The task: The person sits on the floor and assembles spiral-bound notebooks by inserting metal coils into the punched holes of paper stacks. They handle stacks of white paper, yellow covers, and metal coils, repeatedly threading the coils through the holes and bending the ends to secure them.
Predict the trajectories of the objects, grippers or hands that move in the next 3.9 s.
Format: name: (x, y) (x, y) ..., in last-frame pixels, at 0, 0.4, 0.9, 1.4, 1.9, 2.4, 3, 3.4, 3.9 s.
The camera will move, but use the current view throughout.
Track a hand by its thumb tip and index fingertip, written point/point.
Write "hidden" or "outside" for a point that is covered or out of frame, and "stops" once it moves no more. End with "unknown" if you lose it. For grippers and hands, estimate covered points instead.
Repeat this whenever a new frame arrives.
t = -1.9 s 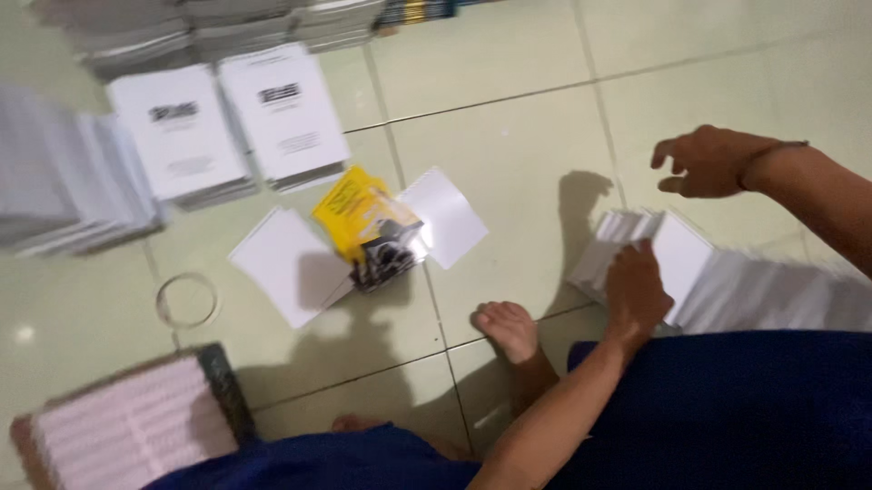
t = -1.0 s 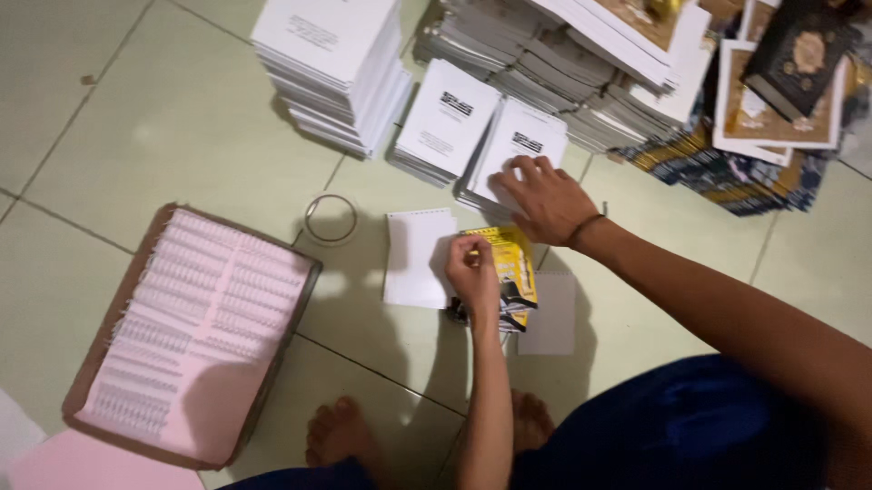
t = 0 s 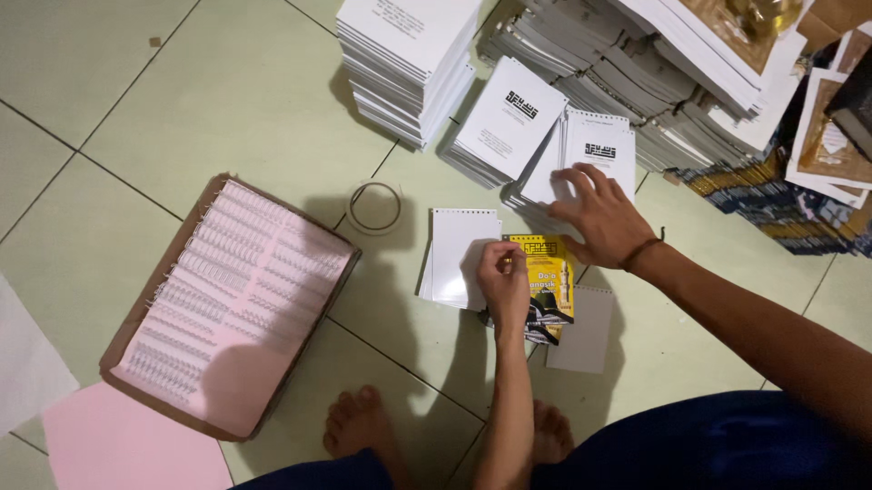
stack of white punched pages: (597, 166) (600, 167) (601, 168) (600, 166) (607, 167) (609, 163) (565, 273) (585, 301) (588, 304)
left hand: (521, 253)/(519, 245) (523, 255)/(520, 247) (523, 257)/(521, 248) (528, 260)/(530, 252) (519, 261)/(517, 253) (515, 262)/(512, 255) (581, 253)/(554, 247) (585, 313)/(566, 301) (594, 303)/(596, 288)
right hand: (569, 239)/(549, 211) (574, 232)/(578, 175) (568, 224)/(577, 179) (569, 222)/(569, 174) (583, 243)/(567, 198) (611, 212)/(585, 192) (589, 349)/(569, 301) (586, 316)/(593, 291) (584, 313)/(613, 296)

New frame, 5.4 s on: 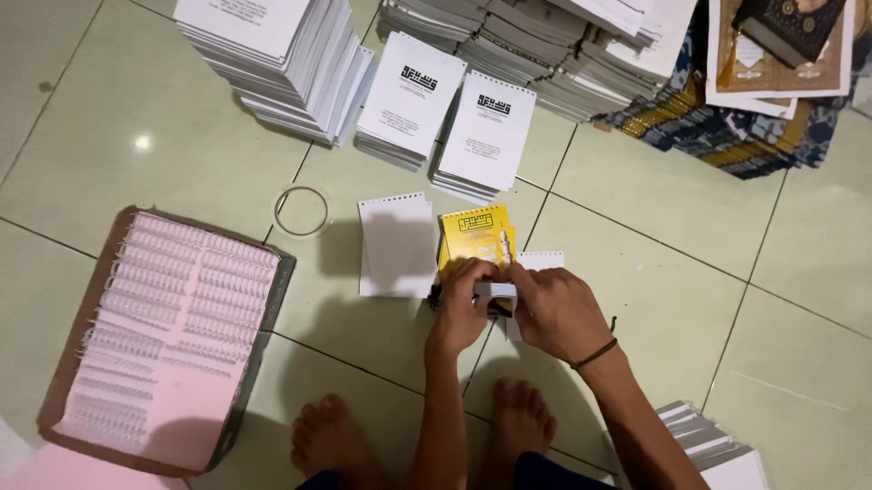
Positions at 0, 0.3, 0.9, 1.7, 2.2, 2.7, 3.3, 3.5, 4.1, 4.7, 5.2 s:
stack of white punched pages: (499, 293) (522, 290) (501, 282) (522, 274) (510, 290) (507, 285) (494, 278) (492, 281) (399, 276) (407, 276) (406, 276)
yellow front cover: (477, 242) (477, 242) (477, 242) (477, 242) (477, 242) (477, 242) (477, 242) (477, 242) (484, 260) stops
left hand: (492, 291)/(498, 282) (489, 295)/(474, 271) (475, 259)/(471, 254) (500, 299)/(465, 266) (512, 287)/(493, 281) (518, 294)/(496, 274) (506, 282)/(484, 265) (490, 280)/(479, 255) (398, 277)/(358, 248) (399, 275)/(382, 248) (402, 276)/(385, 254)
right hand: (530, 302)/(513, 283) (536, 295)/(539, 283) (500, 284)/(514, 278) (540, 290)/(557, 276) (511, 288)/(526, 283) (497, 285)/(517, 276) (500, 292)/(516, 278) (492, 294)/(503, 269) (491, 289)/(524, 273) stops

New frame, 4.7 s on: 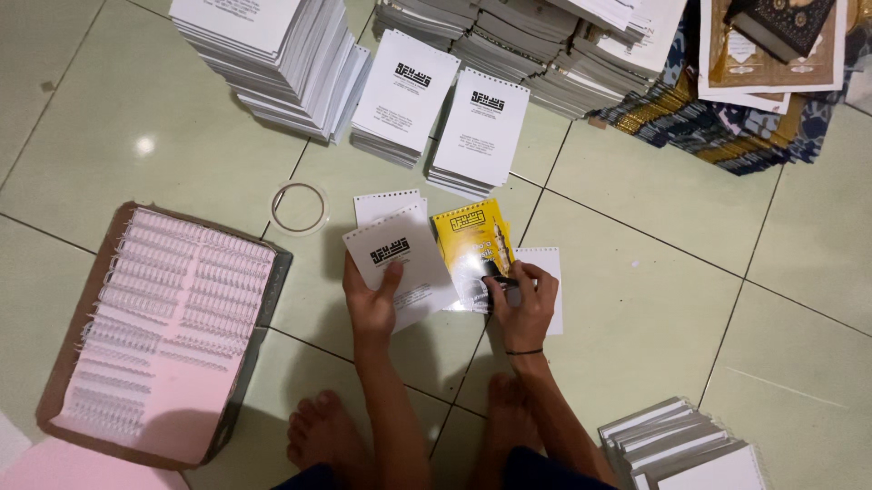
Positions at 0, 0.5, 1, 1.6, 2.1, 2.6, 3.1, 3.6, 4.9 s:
stack of white punched pages: (401, 267) (399, 266) (398, 268) (391, 270) (381, 270) (366, 274) (345, 287) (316, 293) (335, 287)
yellow front cover: (477, 252) (475, 252) (474, 253) (469, 256) (480, 250) (498, 251) (332, 292) (292, 296) (312, 299)
white-backed cover sheet: (386, 204) (386, 204) (386, 204) (386, 204) (386, 204) (386, 204) (386, 204) (363, 238) (465, 240)
left hand: (393, 265)/(375, 239) (396, 266)/(379, 244) (396, 263)/(380, 249) (389, 264)/(373, 252) (374, 265)/(358, 242) (358, 269)/(341, 247) (340, 278)/(317, 265) (304, 287)/(286, 284) (319, 279)/(293, 258)
right hand: (487, 280)/(514, 265) (487, 278)/(514, 265) (488, 278)/(512, 265) (494, 274)/(513, 277) (513, 268)/(513, 282) (533, 266)/(526, 286) (388, 301)/(415, 300) (398, 264)/(424, 248) (507, 256)/(509, 285)

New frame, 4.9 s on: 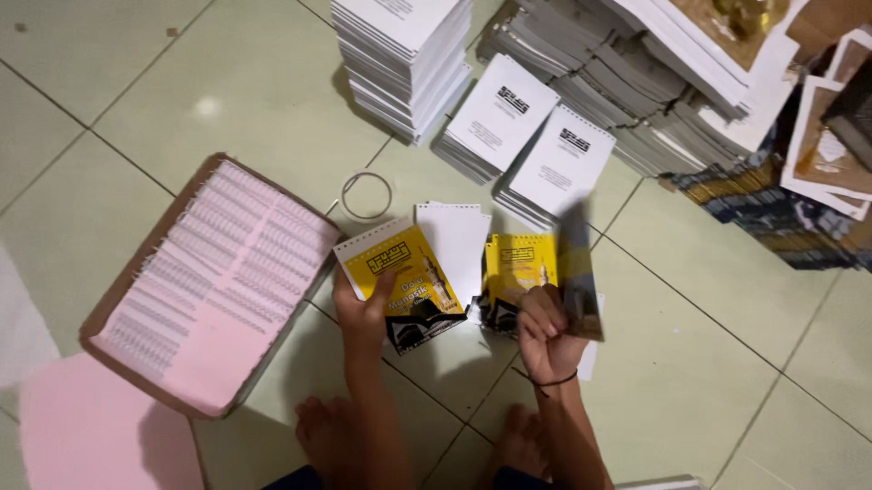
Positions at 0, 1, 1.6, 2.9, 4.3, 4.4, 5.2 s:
stack of white punched pages: (399, 282) (551, 301) (564, 303) (538, 311) (559, 305) (562, 309) (454, 297)
white-backed cover sheet: (579, 269) (579, 298) hidden hidden (600, 300) (609, 301) (450, 299)
left hand: (389, 270)/(367, 244) (554, 310)/(525, 262) (568, 293)/(553, 276) (517, 304)/(504, 296) (552, 311)/(539, 281) (557, 313)/(546, 280) (449, 297)/(427, 263)
right hand: (578, 294)/(571, 321) (535, 327)/(564, 297) (547, 309)/(576, 309) (550, 313)/(562, 304) (555, 316)/(576, 301) (559, 316)/(581, 298) (475, 290)/(474, 266)

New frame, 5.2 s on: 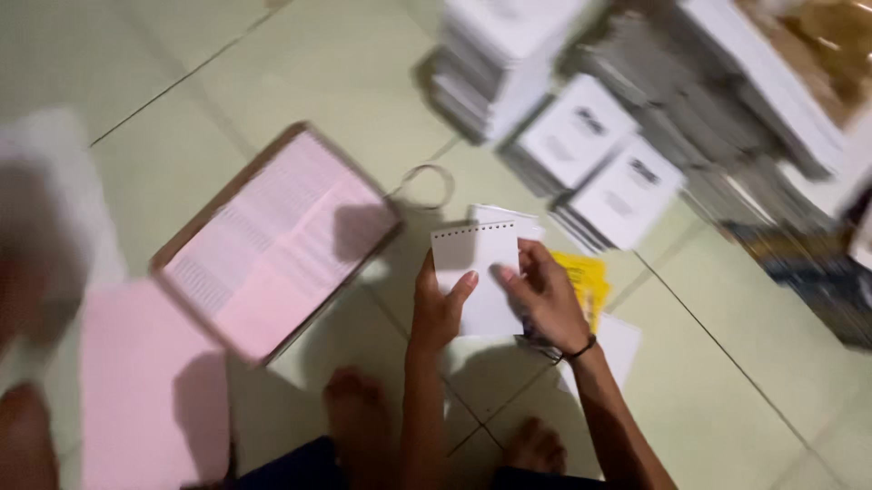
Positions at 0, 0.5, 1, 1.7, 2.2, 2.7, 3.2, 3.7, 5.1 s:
stack of white punched pages: (478, 278) (278, 325) (254, 329) (421, 244) (446, 245) (389, 258) (379, 258) (485, 250) (651, 324)
white-backed cover sheet: (478, 278) (278, 325) (254, 329) (421, 244) (446, 245) (389, 258) (379, 258) (485, 250) (651, 324)
white wire binding coil: hidden (367, 274) (422, 299) (516, 340) (527, 386) (492, 369) (458, 352) (623, 338) (718, 267)
white wire binding coil: hidden hidden hidden (498, 319) (465, 355) stops
left hand: (473, 278)/(454, 242) (278, 320)/(238, 313) (250, 330)/(216, 331) (433, 246)/(388, 231) (447, 258)/(403, 230) (387, 270)/(335, 247) (384, 266)/(332, 245) (488, 253)/(464, 228) (640, 319)/(642, 261)
right hand: (501, 272)/(502, 248) (355, 280)/(366, 269) (321, 284)/(331, 277) (515, 363)/(533, 345) (515, 378)/(512, 360) (466, 356)/(469, 347) (470, 353)/(468, 353) (640, 334)/(594, 311) (702, 297)/(700, 224)

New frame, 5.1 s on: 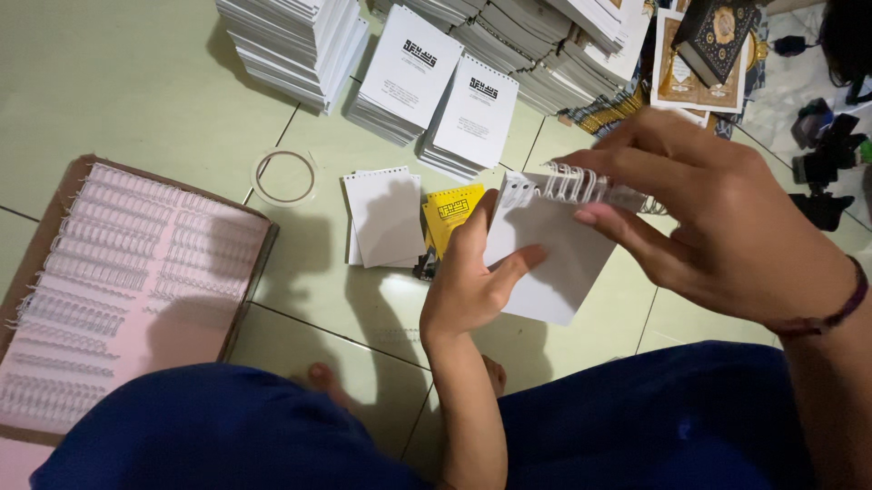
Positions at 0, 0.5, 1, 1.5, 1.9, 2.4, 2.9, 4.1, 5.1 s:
stack of white punched pages: (552, 249) (544, 258) (544, 260) (544, 260) (549, 265) (545, 265) (518, 253) (515, 242) (499, 233)
white-backed cover sheet: (552, 249) (544, 258) (544, 260) (544, 260) (549, 265) (545, 265) (518, 253) (515, 242) (499, 233)
white wire binding coil: (589, 188) (564, 192) (573, 197) (572, 195) (576, 200) (570, 205) (536, 187) (530, 177) (513, 167)
left hand: (543, 247)/(531, 200) (535, 253)/(528, 210) (536, 261)/(532, 216) (534, 261)/(528, 213) (539, 267)/(535, 218) (536, 268)/(528, 210) (507, 255)/(500, 212) (504, 238)/(495, 193) (491, 232)/(480, 180)
right hand: (584, 215)/(568, 158) (555, 219)/(540, 189) (553, 222)/(556, 206) (547, 226)/(556, 209) (552, 232)/(554, 212) (527, 230)/(531, 216) (487, 224)/(530, 191) (563, 181)/(559, 185) (567, 206)/(559, 185)

